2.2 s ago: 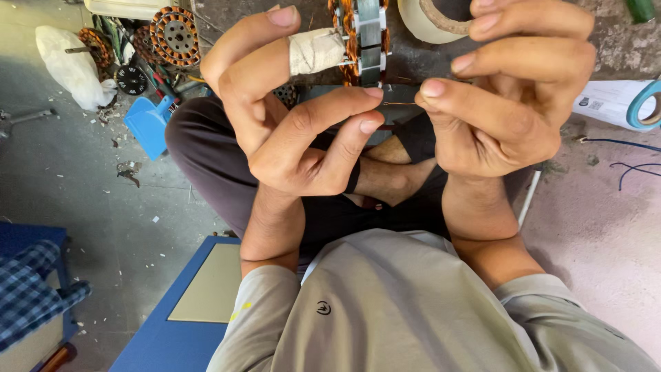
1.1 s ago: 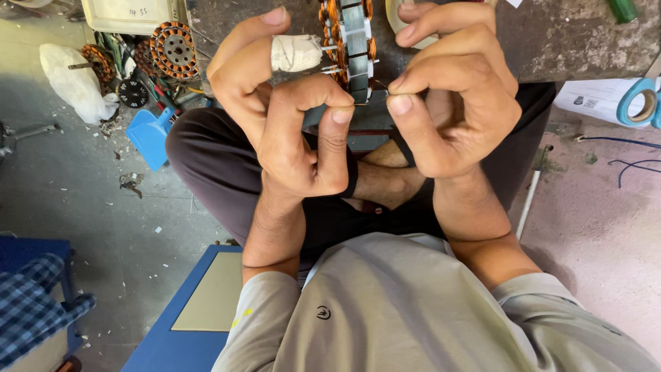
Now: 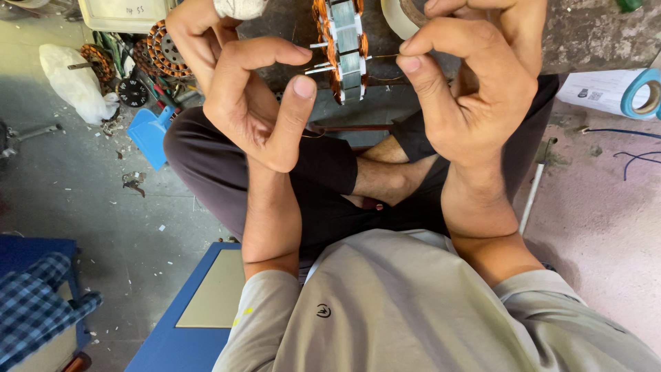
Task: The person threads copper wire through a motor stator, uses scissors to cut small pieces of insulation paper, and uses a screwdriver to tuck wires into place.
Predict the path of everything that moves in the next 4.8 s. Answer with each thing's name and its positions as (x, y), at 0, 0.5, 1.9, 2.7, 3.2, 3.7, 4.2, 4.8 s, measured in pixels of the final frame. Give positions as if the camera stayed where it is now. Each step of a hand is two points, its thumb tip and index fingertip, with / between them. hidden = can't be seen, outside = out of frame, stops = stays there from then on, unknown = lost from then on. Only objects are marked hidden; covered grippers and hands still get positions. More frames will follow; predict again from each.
thin copper wire: (384, 56) (377, 58) (375, 60) (286, 82) (297, 69) hidden hidden hidden
left hand: (315, 79)/(300, 54) (318, 79)/(304, 62) (326, 79)/(307, 66) (268, 74)/(245, 72) (288, 72)/(275, 70) (304, 94)/(273, 76) (314, 65)/(301, 58) (326, 62)/(317, 25)
right hand: (397, 47)/(416, 43) (385, 51)/(405, 43) (385, 66)/(397, 51) (360, 94)/(398, 46) (361, 95)/(400, 49) (355, 97)/(386, 52) (353, 96)/(383, 49) (361, 88)/(385, 46)

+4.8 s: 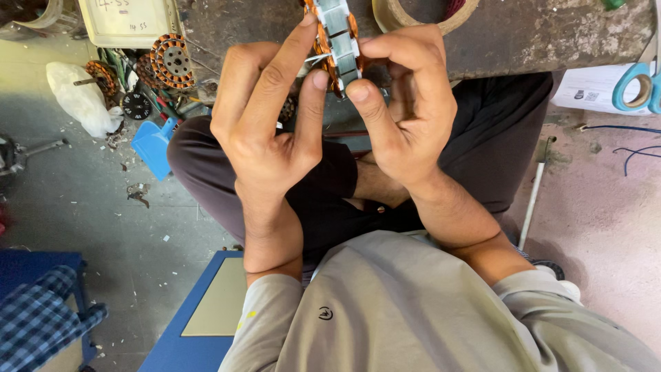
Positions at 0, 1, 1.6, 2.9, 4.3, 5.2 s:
copper-wound motor stator: (337, 39) (332, 32) (342, 38) (337, 25) (342, 25) (342, 32)
small white insulation sleeve: hidden hidden hidden (403, 20) (404, 25) (581, 52)
left hand: (316, 65)/(304, 30) (356, 109)/(301, 40) (336, 97)/(310, 82) (374, 130)/(320, 83) (371, 89)/(350, 31) (366, 86)/(339, 12)
right hand: (351, 89)/(372, 47) outside/(632, 1) outside/(613, 16) (367, 64)/(374, 44) (381, 73)/(384, 46) (542, 63)/(575, 49)

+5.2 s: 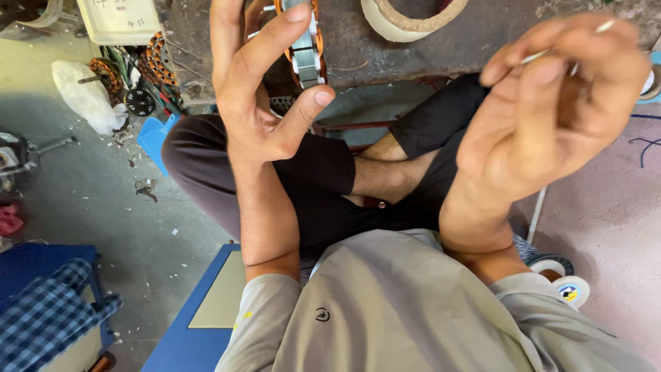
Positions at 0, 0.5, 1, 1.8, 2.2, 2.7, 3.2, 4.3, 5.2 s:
copper-wound motor stator: (303, 39) (301, 50) (299, 48) (289, 53) (292, 51) (300, 47) (296, 40) stops
thin copper wire: hidden hidden hidden hidden hidden hidden (349, 101) (343, 118) (344, 127)
small white insulation sleeve: (539, 55) (338, 59) (329, 58) (296, 50) (298, 49) (308, 48) (275, 41) stops
left hand: (338, 90)/(300, 19) (318, 100)/(271, 23) (310, 92)/(263, 43) (325, 80)/(278, 40) (332, 78)/(284, 34) (330, 79)/(283, 34) (349, 103)/(318, 95) (329, 120)/(317, 113) (342, 119)/(336, 134)
right hand: (513, 63)/(546, 48) (355, 72)/(369, 56) (348, 70)/(361, 53) (345, 41)/(353, 42) (349, 38)/(360, 41) (351, 39)/(358, 34) (414, 54)/outside (355, 115)/(368, 103) (357, 130)/(361, 114)

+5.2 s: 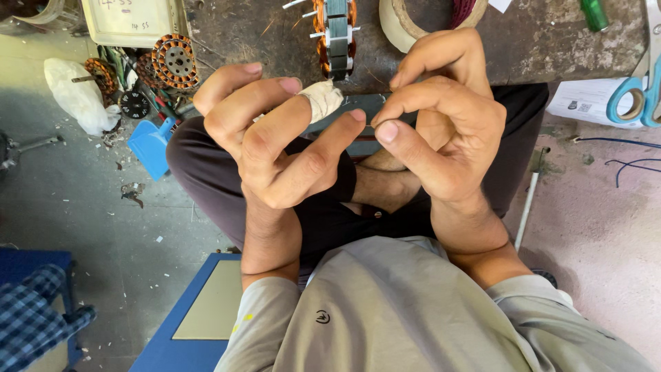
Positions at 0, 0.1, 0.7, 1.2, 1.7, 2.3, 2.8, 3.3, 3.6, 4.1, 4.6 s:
thin copper wire: (369, 125) (369, 118) (379, 113) (377, 118) (379, 121) (359, 100) (382, 64) (372, 62) (372, 65) (371, 64) (362, 67)
left hand: (365, 118)/(363, 131) (358, 115)/(354, 125) (378, 102)/(357, 123) (379, 102)/(367, 110) (377, 105)/(372, 124) (335, 101)/(318, 100) (354, 81)/(338, 31) unknown
right hand: (381, 128)/(384, 114) (386, 124)/(389, 113) (394, 111)/(398, 99) (391, 117)/(393, 105) (392, 116)/(392, 106) (375, 99)/(381, 89) (397, 60)/(405, 59) (385, 61)/(395, 58) (386, 62)/(394, 59) (386, 59)/(394, 59) (370, 67)/(381, 58)

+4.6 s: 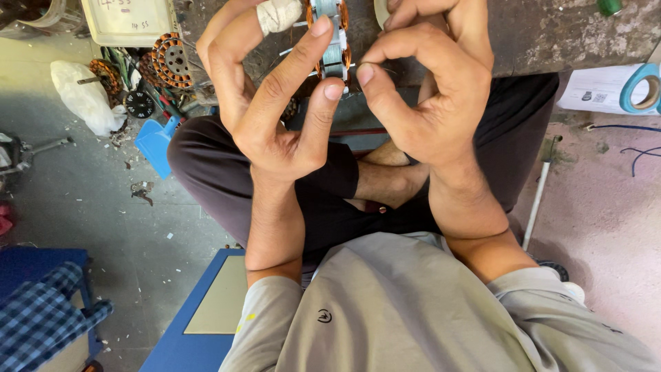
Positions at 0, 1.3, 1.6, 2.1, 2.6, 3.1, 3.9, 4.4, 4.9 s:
thin copper wire: (355, 66) (358, 65) (363, 65) (311, 76) hidden hidden hidden hidden hidden
small white insulation sleeve: (350, 65) (350, 65) (350, 65) (350, 65) (350, 65) (322, 66) (318, 67) (313, 66) hidden
left hand: (347, 81)/(323, 30) (349, 78)/(306, 65) (348, 82)/(310, 66) (322, 82)/(299, 73) (288, 93)/(264, 96) (314, 70)/(305, 66) (309, 70)/(304, 63) (301, 71)/(285, 60) (248, 78)/(261, 44)
right hand: (364, 65)/(374, 57) (363, 72)/(377, 42) (373, 74)/(383, 59) (344, 104)/(400, 27) (342, 96)/(374, 51) (344, 96)/(377, 55) (339, 97)/(363, 58) (336, 110)/outside unknown

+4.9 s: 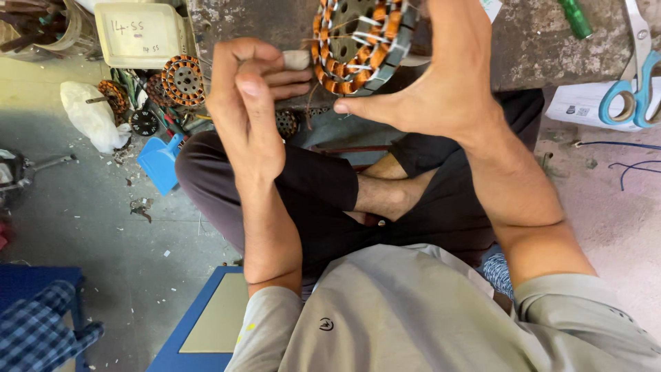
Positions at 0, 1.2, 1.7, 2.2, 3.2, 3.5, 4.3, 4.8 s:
copper-wound motor stator: hidden (416, 15) (403, 24) (382, 26) (375, 41) (384, 41) (375, 42) (375, 40)
left hand: (249, 81)/(262, 54) (392, 82)/(340, 7) (395, 88)/(337, 10) (379, 90)/(314, 13) (382, 68)/(376, 46) (384, 57)/(381, 48) (399, 58)/(393, 47) (379, 72)/(374, 47)

